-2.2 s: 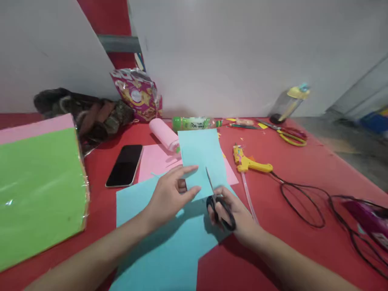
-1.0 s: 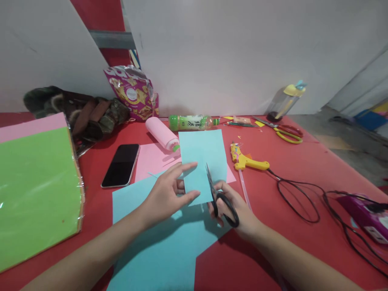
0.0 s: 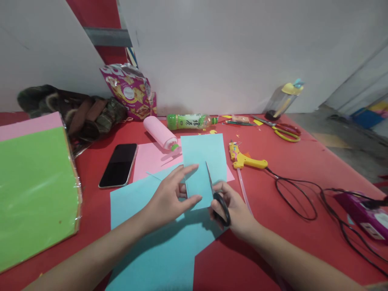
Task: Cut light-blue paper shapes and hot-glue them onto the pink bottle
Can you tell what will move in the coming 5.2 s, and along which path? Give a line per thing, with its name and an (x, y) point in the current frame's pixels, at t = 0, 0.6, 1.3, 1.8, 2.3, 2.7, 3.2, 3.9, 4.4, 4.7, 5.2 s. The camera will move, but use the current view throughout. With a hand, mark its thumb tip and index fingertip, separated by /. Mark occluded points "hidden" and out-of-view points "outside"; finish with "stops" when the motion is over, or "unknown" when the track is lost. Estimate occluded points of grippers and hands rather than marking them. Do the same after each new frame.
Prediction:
black-handled scissors: (216, 199) (219, 197) (220, 196) (217, 196) (217, 198) (218, 199) (218, 200) (214, 206) (211, 212) (209, 215) (209, 216)
small light-blue paper piece: (202, 169) (205, 172) (207, 177) (204, 179) (193, 190) (193, 191) (188, 195) (172, 205) (161, 211) (156, 216) (160, 226)
left hand: (199, 195)/(198, 166) (202, 199)/(203, 169) (203, 203)/(206, 173) (197, 205)/(201, 166) (179, 218)/(198, 177) (181, 219)/(200, 177) (174, 222)/(195, 179) (158, 229)/(189, 184) (146, 232)/(184, 192) (139, 238)/(179, 196) (147, 247)/(188, 206)
right hand: (209, 198)/(214, 194) (213, 195)/(216, 190) (216, 192)/(218, 190) (213, 197)/(216, 192) (219, 201)/(212, 192) (223, 204)/(213, 193) (219, 205)/(211, 195) (216, 216)/(209, 203) (212, 226)/(207, 208) (210, 232)/(207, 211) (212, 228)/(208, 215)

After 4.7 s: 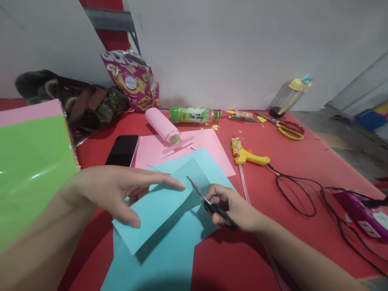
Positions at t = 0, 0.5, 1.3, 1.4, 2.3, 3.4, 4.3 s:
black-handled scissors: (212, 207) (212, 208) (215, 197) (217, 192) (226, 186) (230, 182) (229, 185)
small light-blue paper piece: (159, 205) (163, 215) (169, 207) (173, 194) (204, 194) (206, 189) (206, 188)
left hand: (143, 226)/(182, 188) (150, 235)/(191, 197) (158, 226)/(192, 185) (169, 207)/(191, 169) (205, 207)/(212, 187) (205, 188)/(195, 180) (207, 183)/(194, 191)
right hand: (213, 223)/(209, 204) (215, 219)/(210, 207) (216, 197)/(207, 194) (223, 190)/(209, 188) (208, 193)/(220, 177) (213, 189)/(223, 175) (211, 191)/(222, 176)

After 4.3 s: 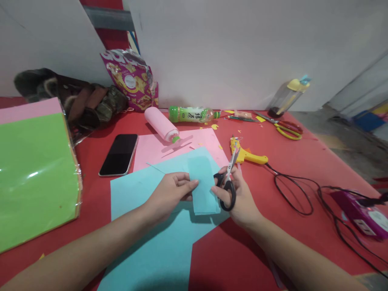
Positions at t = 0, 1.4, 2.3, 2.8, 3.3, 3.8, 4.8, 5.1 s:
black-handled scissors: (227, 183) (221, 187) (222, 185) (223, 184) (223, 183) (224, 181) (208, 196) (208, 197)
small light-blue paper piece: (204, 186) (199, 182) (199, 182) (201, 185) (202, 187) (204, 187) (175, 155) (178, 158)
left hand: (205, 180)/(192, 188) (199, 177)/(189, 179) (198, 176)/(192, 178) (201, 180)/(192, 182) (202, 181)/(193, 183) (198, 184)/(190, 172) (182, 166)/(181, 153) (182, 169)/(184, 156)
right hand: (209, 188)/(220, 174) (208, 192)/(216, 177) (209, 191)/(217, 176) (206, 189)/(218, 175) (207, 188)/(219, 175) (209, 187)/(220, 174) (209, 202)/(199, 188) (209, 203)/(196, 193)

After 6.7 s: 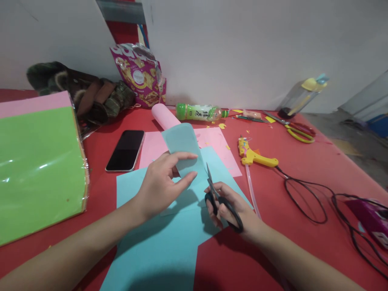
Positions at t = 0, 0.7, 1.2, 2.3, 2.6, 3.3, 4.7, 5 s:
small light-blue paper piece: (186, 158) (185, 158) (185, 157) (190, 161) (191, 162) (190, 162) (192, 164) (192, 164)
left hand: (192, 171)/(194, 158) (192, 170)/(194, 157) (192, 170)/(194, 153) (196, 176)/(198, 158) (196, 177)/(198, 160) (196, 176)/(198, 159) (198, 181)/(199, 157) (198, 182)/(199, 157)

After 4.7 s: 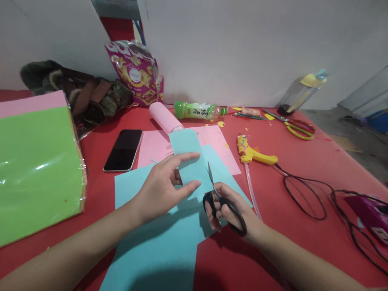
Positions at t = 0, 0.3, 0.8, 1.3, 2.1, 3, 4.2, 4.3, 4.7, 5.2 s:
small light-blue paper piece: (190, 162) (191, 163) (190, 162) (191, 163) (191, 163) (195, 171) stops
left hand: (197, 180)/(198, 156) (197, 180)/(198, 155) (198, 180)/(198, 156) (197, 180)/(198, 156) (196, 181)/(199, 157) (201, 187)/(202, 163) (202, 190)/(203, 173) stops

